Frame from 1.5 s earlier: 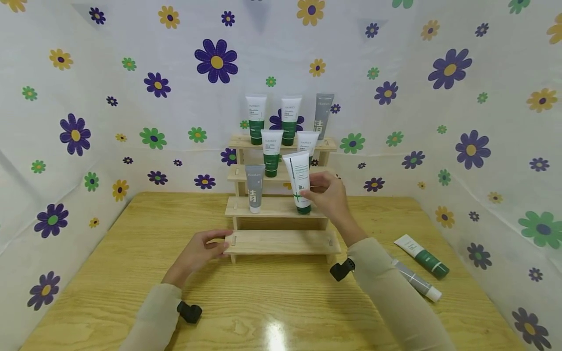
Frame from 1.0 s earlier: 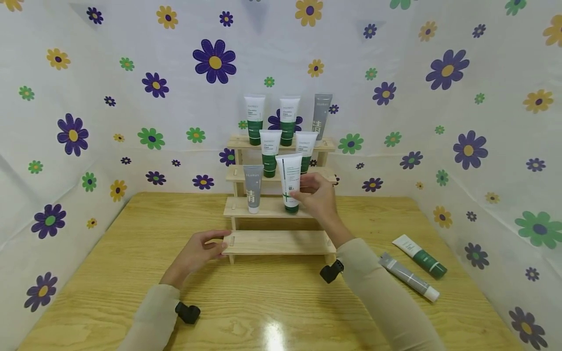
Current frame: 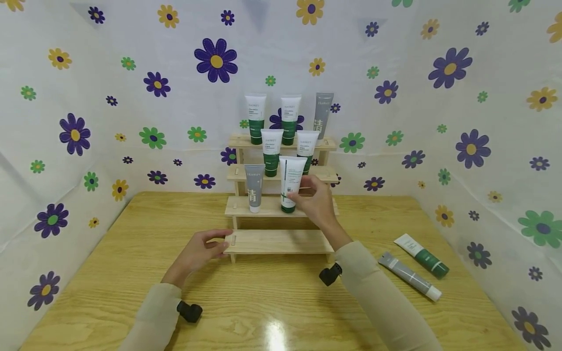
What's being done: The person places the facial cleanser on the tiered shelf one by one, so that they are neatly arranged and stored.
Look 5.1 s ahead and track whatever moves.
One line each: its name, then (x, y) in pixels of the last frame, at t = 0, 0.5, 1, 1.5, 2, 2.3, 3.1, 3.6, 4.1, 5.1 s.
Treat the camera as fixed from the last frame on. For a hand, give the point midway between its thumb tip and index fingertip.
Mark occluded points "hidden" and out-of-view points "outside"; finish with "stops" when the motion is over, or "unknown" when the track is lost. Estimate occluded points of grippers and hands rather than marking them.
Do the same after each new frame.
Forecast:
gray cleanser tube with white cap: (410, 276) (410, 276) (410, 276) (410, 276) (410, 276) (410, 276) (410, 276) (409, 279) (409, 279) (393, 250)
right hand: (294, 186) (298, 186) (332, 196) (351, 209) (367, 224) (375, 233) (396, 252) (404, 264) (403, 269) (390, 242)

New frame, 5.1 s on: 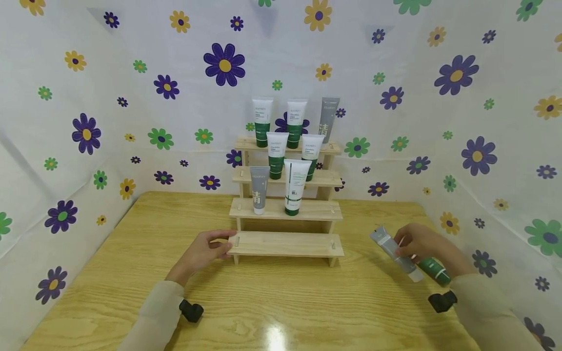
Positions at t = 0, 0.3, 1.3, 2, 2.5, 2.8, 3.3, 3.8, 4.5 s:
gray cleanser tube with white cap: (396, 253) (387, 239) (350, 198) (335, 191) (327, 190) stops
right hand: (394, 248) (385, 235) (353, 196) (338, 189) (330, 188) stops

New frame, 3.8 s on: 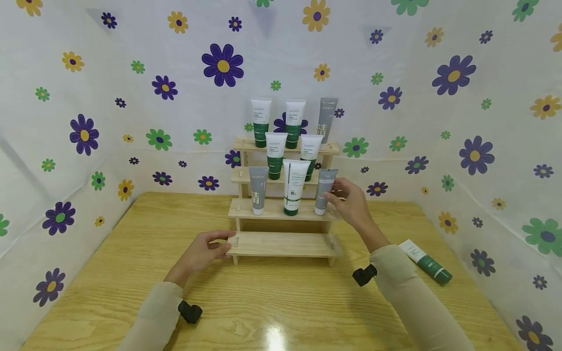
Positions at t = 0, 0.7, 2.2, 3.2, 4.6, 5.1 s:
right hand: (327, 188) (326, 187) (327, 192) (341, 194) (429, 259) (426, 262)

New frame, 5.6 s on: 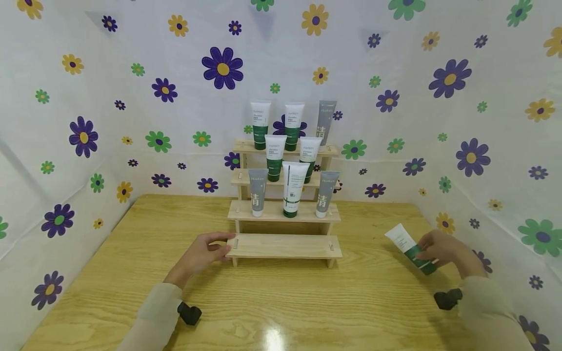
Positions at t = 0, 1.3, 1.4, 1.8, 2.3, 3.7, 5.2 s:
half white, half green cleanser tube: hidden (358, 220) (352, 219) (329, 220) (314, 220) (293, 225) (292, 231)

